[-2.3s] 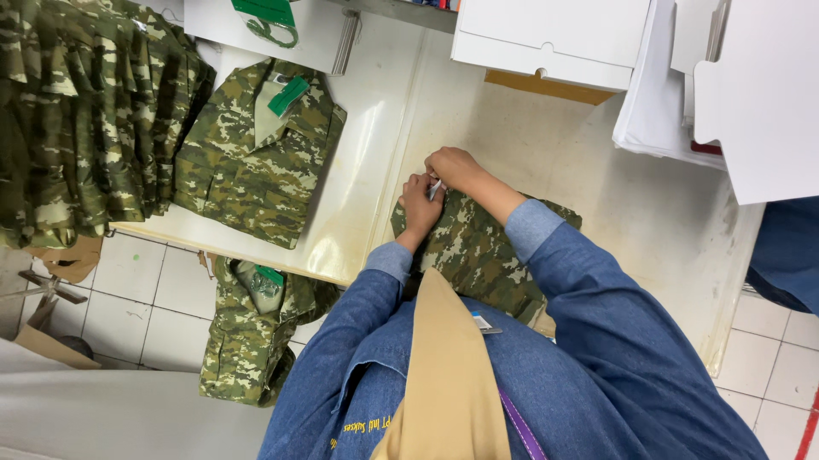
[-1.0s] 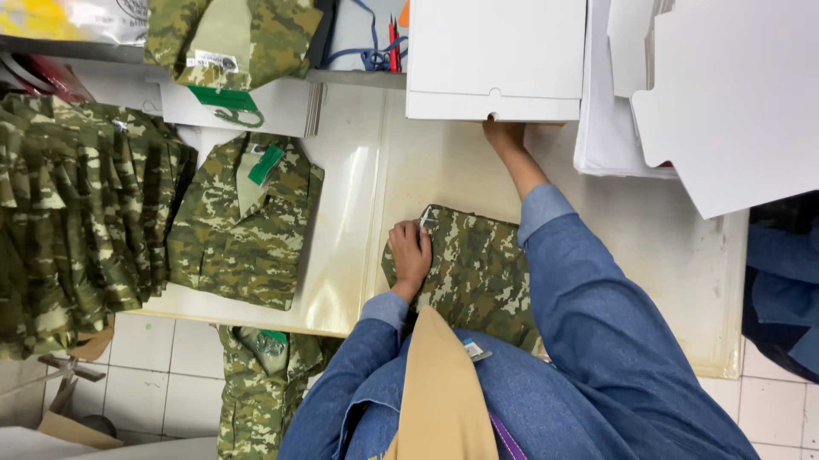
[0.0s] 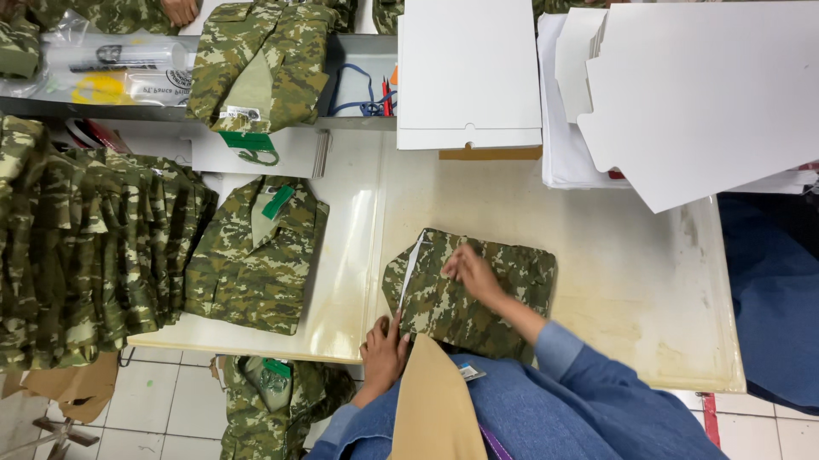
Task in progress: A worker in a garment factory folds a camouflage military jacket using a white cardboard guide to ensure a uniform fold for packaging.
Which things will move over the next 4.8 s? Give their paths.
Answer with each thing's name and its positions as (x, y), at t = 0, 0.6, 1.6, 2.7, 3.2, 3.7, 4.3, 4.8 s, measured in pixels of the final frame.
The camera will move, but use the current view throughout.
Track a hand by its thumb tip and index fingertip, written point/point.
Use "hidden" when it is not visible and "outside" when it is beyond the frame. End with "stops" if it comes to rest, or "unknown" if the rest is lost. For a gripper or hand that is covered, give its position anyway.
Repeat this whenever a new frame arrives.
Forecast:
camouflage jacket: (473, 291) (473, 294) (470, 290) (477, 285) (483, 292) (464, 308) (466, 299) (461, 301)
left hand: (407, 339)/(400, 318) (403, 314)/(401, 315) (406, 323)/(405, 321) (404, 324)/(402, 326) (443, 324)/(428, 298) (390, 336)/(372, 315) (421, 341)/(408, 318) (418, 344)/(407, 318)
right hand: (455, 262)/(454, 264) (439, 301)/(438, 298) (390, 320)/(391, 314) (415, 328)/(411, 321) (529, 308)/(545, 283) (506, 307)/(499, 303) (491, 221)/(505, 191) (455, 244)/(456, 241)

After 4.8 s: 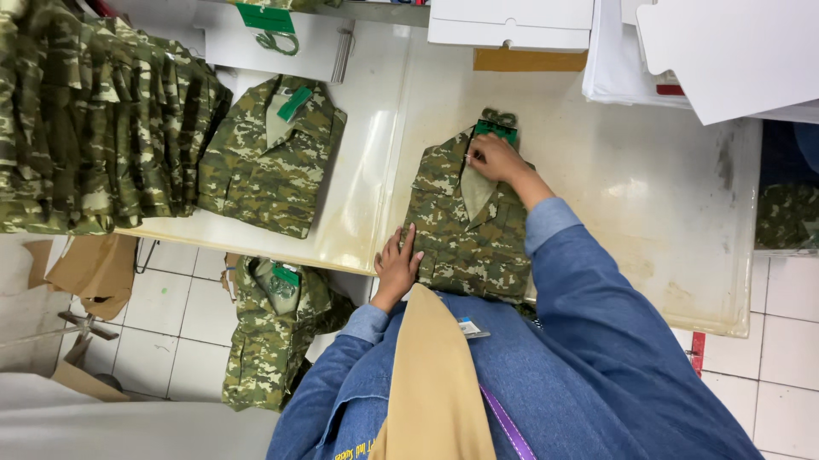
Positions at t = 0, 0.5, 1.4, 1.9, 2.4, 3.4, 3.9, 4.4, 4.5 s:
camouflage jacket: (471, 220) (478, 210) (478, 188) (473, 189) (455, 205) (259, 165) (248, 164) stops
camouflage jacket: (275, 330) (275, 330) (275, 330) (275, 330) (275, 330) (275, 330) (258, 322) (239, 355) (243, 361)
left hand: (422, 260)/(414, 234) (488, 140)/(484, 149) (463, 123)/(460, 140) (428, 178)/(425, 162) (412, 252)/(387, 245) (164, 289)/(166, 271) (325, 296)/(310, 292) (245, 379)/(245, 362) (190, 409)/(192, 395)
right hand: (471, 163)/(472, 160) (488, 132)/(486, 145) (495, 121)/(502, 145) (575, 146)/(579, 160) (505, 109)/(503, 137) (303, 153)/(311, 146) (327, 202)/(332, 186) (313, 339)/(285, 321) (328, 344)/(319, 326)

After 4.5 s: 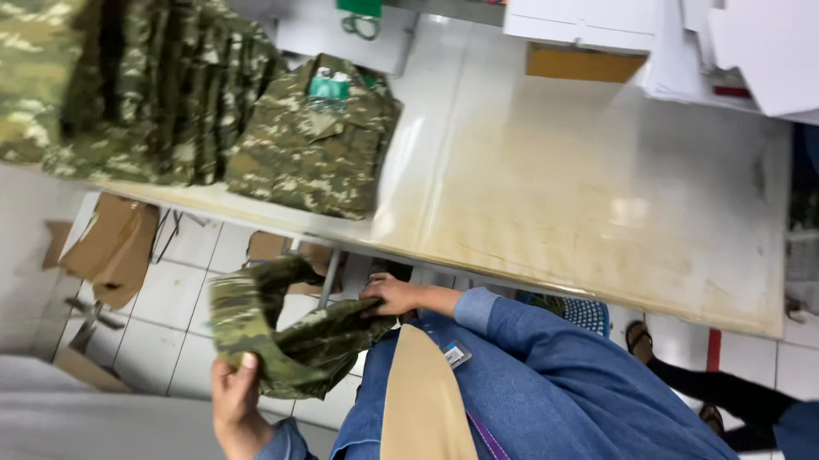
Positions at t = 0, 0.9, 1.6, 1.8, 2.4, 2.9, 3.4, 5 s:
camouflage jacket: (292, 330) (564, 222) (548, 211) (556, 204) (555, 205) (557, 209) (571, 210) (795, 176)
left hand: (254, 361)/(252, 350) (489, 251)/(486, 222) (470, 224)/(470, 195) (468, 212)/(461, 190) (490, 146)/(489, 130) (542, 126)/(543, 117) (521, 86)/(519, 91) outside
right hand: (373, 321)/(362, 305) (546, 260)/(564, 241) (566, 221)/(570, 226) (570, 214)/(572, 211) (568, 104)/(594, 89) (574, 132)/(570, 112) (584, 124)/(588, 108) outside

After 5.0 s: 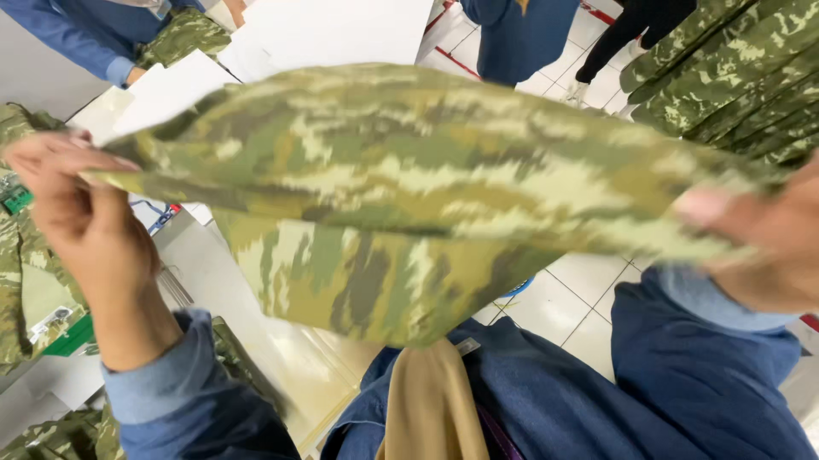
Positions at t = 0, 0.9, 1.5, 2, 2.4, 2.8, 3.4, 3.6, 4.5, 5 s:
camouflage jacket: (403, 192) (383, 241) (388, 214) (360, 199) (357, 216) (358, 224) (377, 204) (375, 206) (347, 198) (347, 198)
white cardboard guide sheet: (333, 32) (333, 32) (333, 32) (333, 32) (333, 32) (333, 32) (333, 32) (333, 32) (343, 44) (369, 259)
left hand: (102, 163)/(124, 178) (333, 358)/(307, 349) (280, 230)/(304, 230) (270, 305)/(242, 314) (332, 390)/(293, 412) (328, 388)/(317, 395) (371, 333)/(353, 317) (317, 320)/(292, 309) (318, 298)/(308, 281) (331, 330)/(329, 325)
right hand: (706, 207)/(714, 207) (500, 194)/(522, 164) (436, 207)/(436, 202) (408, 131)/(416, 115) (415, 187)/(407, 169) (427, 166)/(423, 146) (462, 136)/(455, 133) (348, 104)/(341, 61) (328, 101)/(306, 86) (407, 219)/(396, 196)

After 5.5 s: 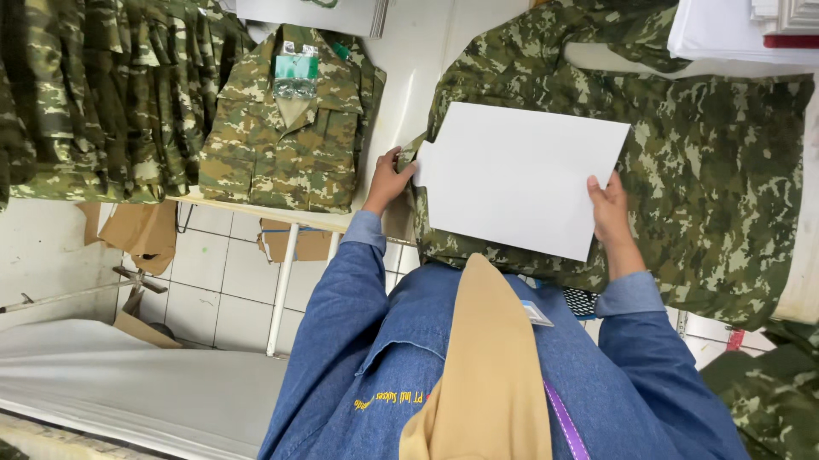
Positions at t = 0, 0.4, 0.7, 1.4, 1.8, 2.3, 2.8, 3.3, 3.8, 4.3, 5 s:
camouflage jacket: (633, 172) (614, 172) (617, 171) (617, 171) (625, 163) (630, 185) (627, 191) (608, 196) (603, 222) (601, 204) (590, 219)
white cardboard guide sheet: (522, 179) (501, 182) (498, 181) (492, 181) (484, 184) (491, 221) (490, 212) (486, 218) (447, 212) (482, 224) (484, 219)
left hand: (418, 170)/(400, 155) (411, 168)/(400, 155) (452, 182)/(453, 152) (454, 185)/(448, 152) (446, 193)/(463, 144) (440, 175)/(461, 145) (449, 208)/(469, 166) (445, 199)/(467, 174) (449, 203)/(470, 193) (461, 226)/(452, 197) (454, 234)/(470, 206)
right hand: (594, 182)/(598, 170) (565, 178)/(570, 169) (555, 179)/(564, 173) (541, 182)/(557, 158) (527, 76)/(567, 46) (559, 220)/(558, 222) (744, 113)/(741, 116) (667, 114)/(704, 120) (731, 350)/(705, 354) (618, 295)/(607, 292) (529, 305)/(521, 297)

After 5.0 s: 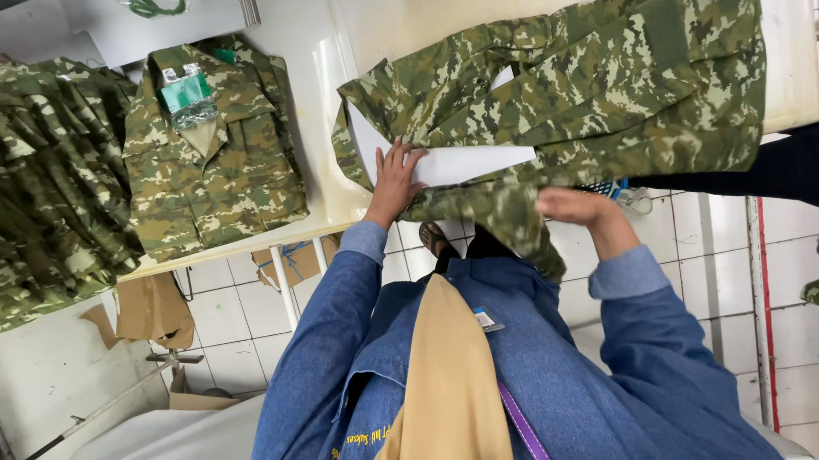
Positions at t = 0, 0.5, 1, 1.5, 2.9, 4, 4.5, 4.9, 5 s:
camouflage jacket: (550, 115) (545, 104) (576, 74) (545, 73) (533, 88) (473, 108) (475, 93) (472, 104) (465, 102)
white cardboard guide sheet: (448, 162) (370, 139) (378, 132) (365, 126) (359, 128) (361, 135) (360, 128) (360, 135) (357, 138)
left hand: (424, 191)/(426, 156) (431, 179)/(422, 160) (413, 159)/(408, 145) (396, 152)/(387, 152) (392, 147)/(383, 153) (398, 148)/(394, 155) (399, 140)/(393, 150) (400, 145)/(394, 151) (398, 149)/(392, 153)
right hand: (519, 227)/(510, 222) (514, 150)/(516, 132) (489, 120)/(474, 90) (771, 39)/(788, 7) (691, 38)/outside outside outside outside outside

